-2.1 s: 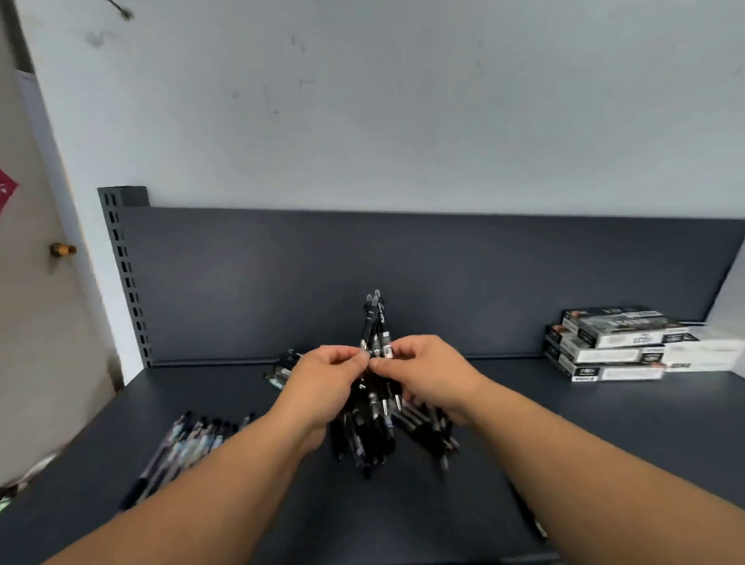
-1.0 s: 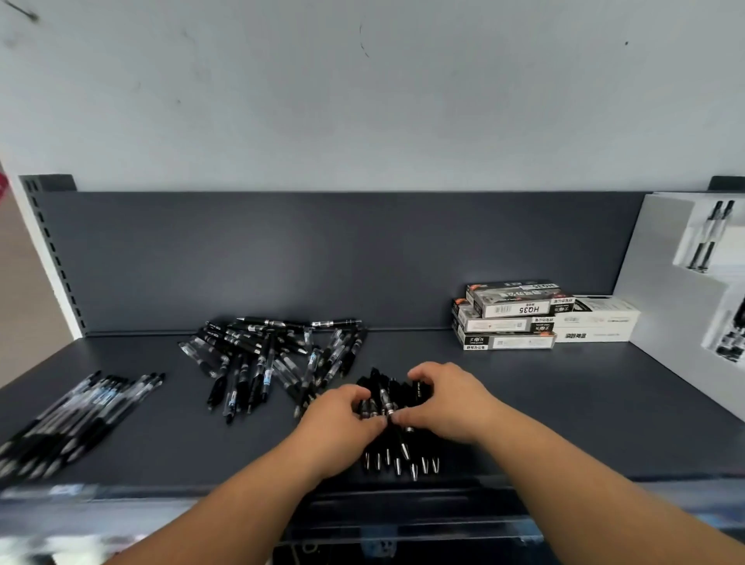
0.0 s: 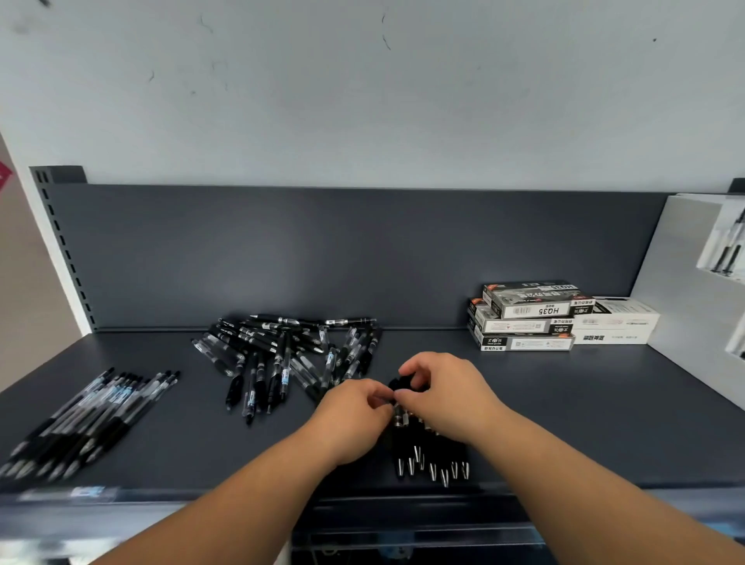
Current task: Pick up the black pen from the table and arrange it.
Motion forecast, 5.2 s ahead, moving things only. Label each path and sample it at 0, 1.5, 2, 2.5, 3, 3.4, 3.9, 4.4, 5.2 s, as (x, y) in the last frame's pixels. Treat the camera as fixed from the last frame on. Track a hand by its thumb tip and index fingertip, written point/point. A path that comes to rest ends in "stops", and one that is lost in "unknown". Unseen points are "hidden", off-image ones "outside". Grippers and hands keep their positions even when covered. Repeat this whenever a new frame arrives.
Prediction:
bunch of black pens: (414, 429) (409, 400) (409, 400) (409, 400) (409, 400) (409, 400) hidden hidden hidden
bunch of clear pens with black grips: hidden (223, 325) (262, 307) (250, 317) (218, 336) (91, 359) (41, 420) (58, 419) (62, 402)
left hand: (391, 402)/(397, 391) (230, 331)/(238, 317) (271, 308)/(275, 310) (260, 324)/(267, 320) (229, 337)/(235, 340) (116, 369)/(116, 366) (49, 408)/(27, 422) (81, 400)/(54, 392) (219, 338)/(219, 318)
right hand: (394, 389)/(395, 369) (291, 378)/(300, 364) (293, 289)/(296, 280) (299, 388)/(310, 391) (228, 354)/(229, 368) (94, 383)/(109, 388) (51, 450)/(92, 387) (49, 450)/(98, 379) (225, 353)/(244, 327)

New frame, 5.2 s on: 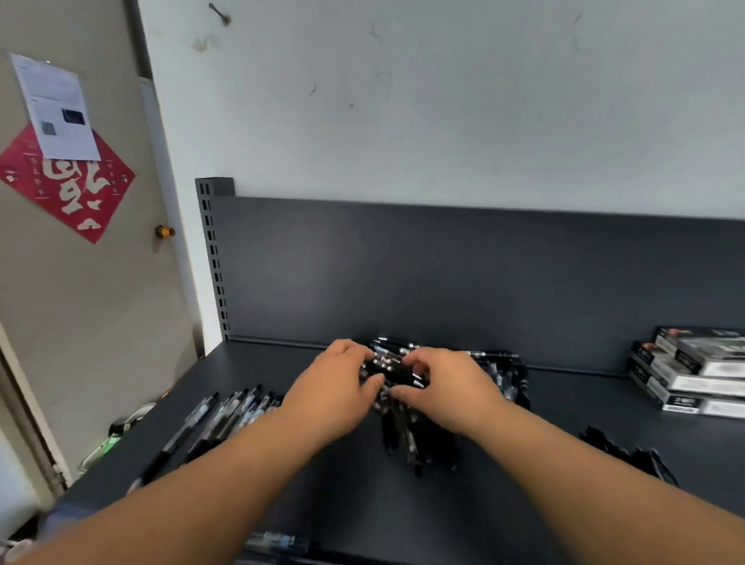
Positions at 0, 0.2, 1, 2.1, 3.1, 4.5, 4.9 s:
bunch of clear pens with black grips: hidden hidden (465, 364) (441, 361) (449, 364) (442, 366) (418, 351)
left hand: (383, 370)/(375, 346) (433, 371)/(423, 351) (479, 370)/(483, 373) (455, 364)/(450, 354) (464, 346)/(470, 353) (455, 354)/(460, 353) (430, 345)/(437, 343)
right hand: (389, 388)/(399, 357) (478, 363)/(482, 351) (484, 375)/(507, 391) (470, 333)/(468, 351) (470, 383)/(477, 372) (495, 388)/(484, 385) (450, 318)/(453, 308)

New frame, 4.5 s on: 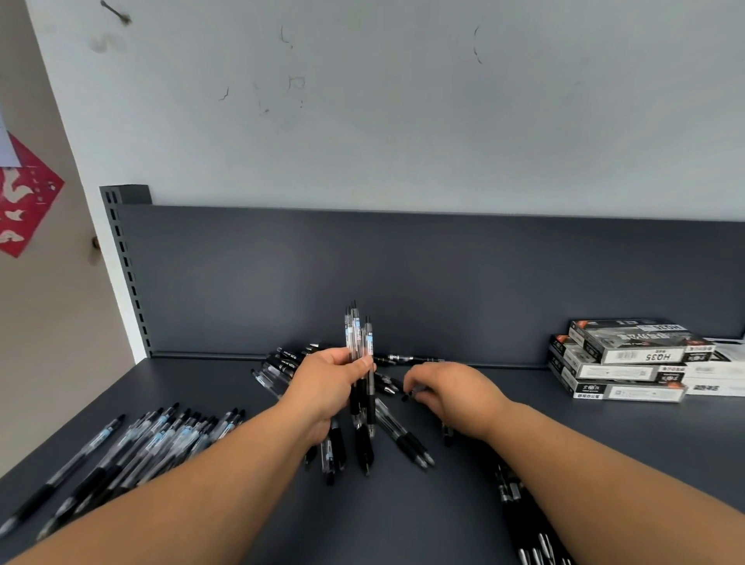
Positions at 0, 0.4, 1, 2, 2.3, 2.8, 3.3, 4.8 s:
bunch of clear pens with black grips: (360, 370) (330, 357) (112, 415) (135, 469) (153, 473) (161, 474) hidden hidden
clear pen with black grip: hidden (360, 350) (178, 432) (143, 469) hidden hidden hidden hidden
bunch of clear pens with black grips: hidden hidden hidden hidden hidden hidden (260, 360) (311, 346)
left hand: (371, 358)/(377, 357) (340, 351)/(348, 349) (127, 425)/(116, 428) (151, 429)/(145, 409) (160, 425)/(140, 399) (187, 403)/(161, 387) (269, 352)/(275, 368) (316, 331)/(322, 333)
right hand: (415, 389)/(405, 387) (357, 323)/(360, 313) (180, 400)/(185, 386) (138, 490)/(139, 448) (200, 435)/(204, 408) (288, 403)/(303, 406) (267, 386)/(273, 400) (326, 350)/(332, 362)

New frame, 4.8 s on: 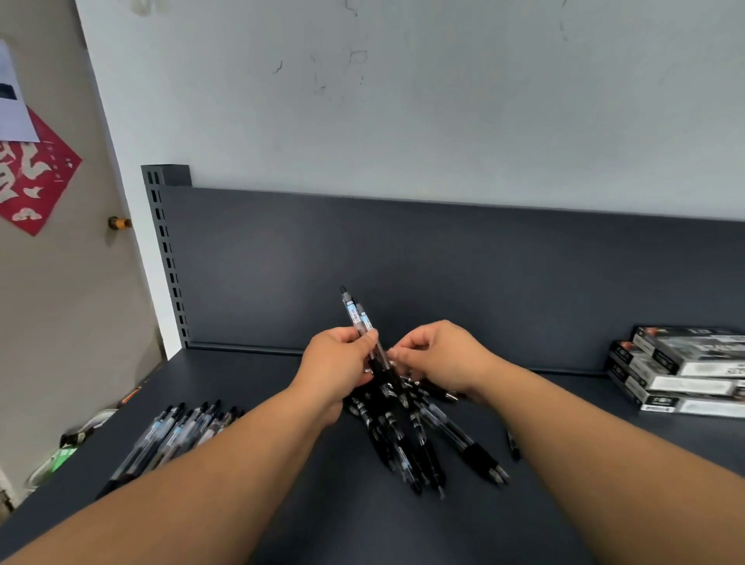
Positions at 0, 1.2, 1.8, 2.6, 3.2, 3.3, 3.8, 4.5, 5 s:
bunch of clear pens with black grips: (372, 347) (413, 409) (195, 436) (190, 481) (189, 485) (205, 483) (179, 476) stops
bunch of black pens: hidden hidden hidden hidden hidden hidden hidden (387, 474) (390, 352)
left hand: (375, 330)/(381, 333) (403, 378)/(415, 392) (216, 388)/(202, 425) (203, 450)/(219, 411) (201, 456)/(213, 425) (214, 438)/(223, 416) (358, 423)/(381, 409) (395, 482)/(409, 470) (373, 348)/(364, 326)
right hand: (388, 351)/(393, 365) (409, 395)/(408, 412) (201, 424)/(218, 431) (202, 480)/(206, 420) (198, 482)/(216, 406) (212, 467)/(230, 399) (418, 429)/(424, 416) (431, 411)/(432, 415) (443, 367)/(448, 362)

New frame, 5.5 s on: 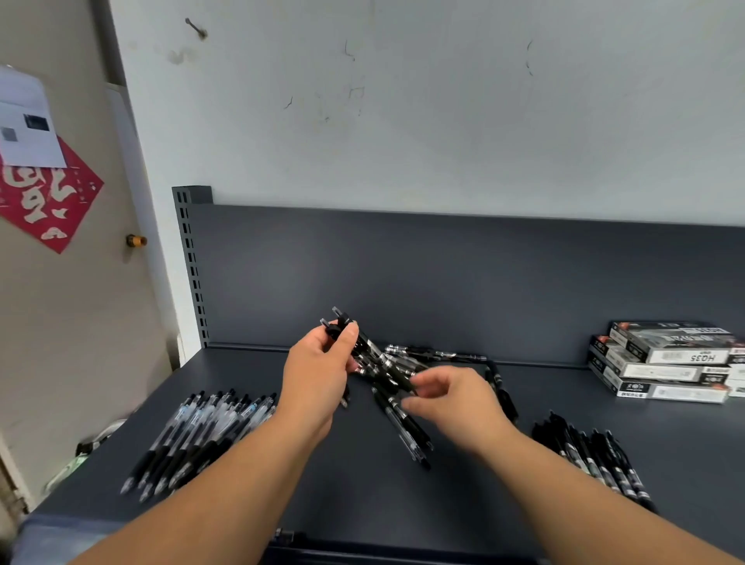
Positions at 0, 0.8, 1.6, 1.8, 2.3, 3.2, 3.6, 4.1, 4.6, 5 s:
bunch of black pens: (367, 352) (460, 344) (539, 474) (545, 478) (550, 483) (550, 483) hidden hidden hidden hidden
black pen with silver trim: hidden (542, 363) (580, 471) (584, 474) (592, 483) hidden hidden hidden hidden hidden
pair of black pens: hidden hidden hidden hidden hidden (473, 347) (428, 330) (358, 321) (370, 320) (398, 319)
left hand: (353, 321)/(360, 333) (445, 312)/(450, 317) (555, 446)/(520, 418) (571, 461)/(533, 425) (516, 430)/(503, 415) (469, 357)/(465, 316) (414, 335)/(417, 327) (357, 325)/(359, 321) (370, 323)/(373, 319) (395, 319)/(401, 312)
right hand: (399, 401)/(408, 385) (553, 309)/(558, 306) (571, 426)/(568, 407) (567, 428)/(562, 406) (523, 391)/(520, 383) (488, 335)/(481, 332) (431, 335)/(436, 319) (428, 357)/(415, 342) (419, 345)/(417, 340) (414, 331)/(406, 330)

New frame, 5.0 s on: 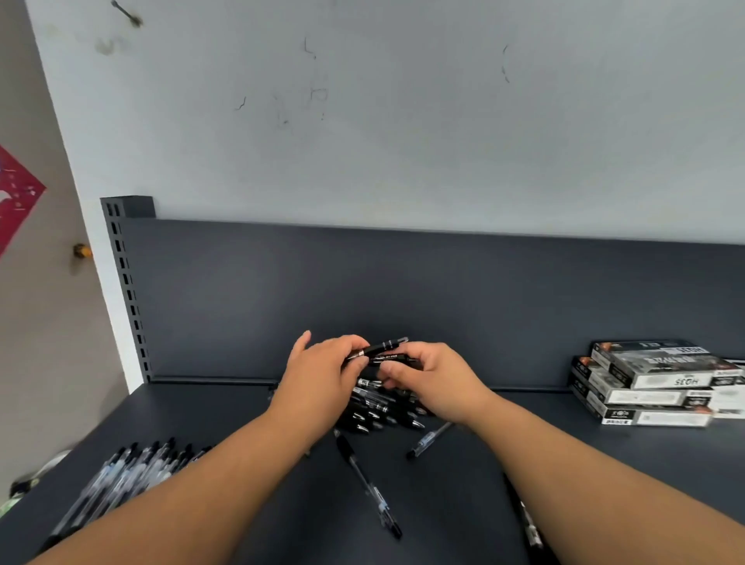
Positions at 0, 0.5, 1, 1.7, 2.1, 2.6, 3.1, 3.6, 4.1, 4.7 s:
pair of black pens: (367, 353) (350, 354) (387, 341) (527, 489) (559, 541) (550, 547) (539, 546) hidden hidden hidden
black pen with silver trim: hidden (389, 387) (429, 350) (607, 501) (620, 534) hidden hidden hidden hidden hidden
clear pen with black grip and blue label: (368, 483) (368, 483) (368, 483) (368, 483) (368, 483) (368, 483) (368, 483) (367, 511) (311, 419) (124, 488)
clear pen with black grip and blue label: (435, 435) (435, 435) (435, 435) (435, 435) (435, 435) (435, 435) (435, 435) (423, 455) (386, 405) (219, 495)
left hand: (364, 352)/(371, 342) (356, 359)/(363, 349) (391, 348)/(390, 334) (547, 478)/(519, 443) (565, 505)/(526, 452) (548, 500)/(530, 454) (382, 449)/(384, 408) (362, 495)/(377, 488) (308, 430)/(323, 407) (108, 460)/(124, 455)
right hand: (385, 365)/(376, 363) (394, 391)/(387, 374) (439, 329)/(442, 310) (584, 441)/(577, 421) (597, 480)/(586, 442) (556, 467)/(539, 430) (453, 459)/(441, 415) (422, 456)/(406, 453) (379, 350)/(377, 344) (219, 423)/(222, 432)

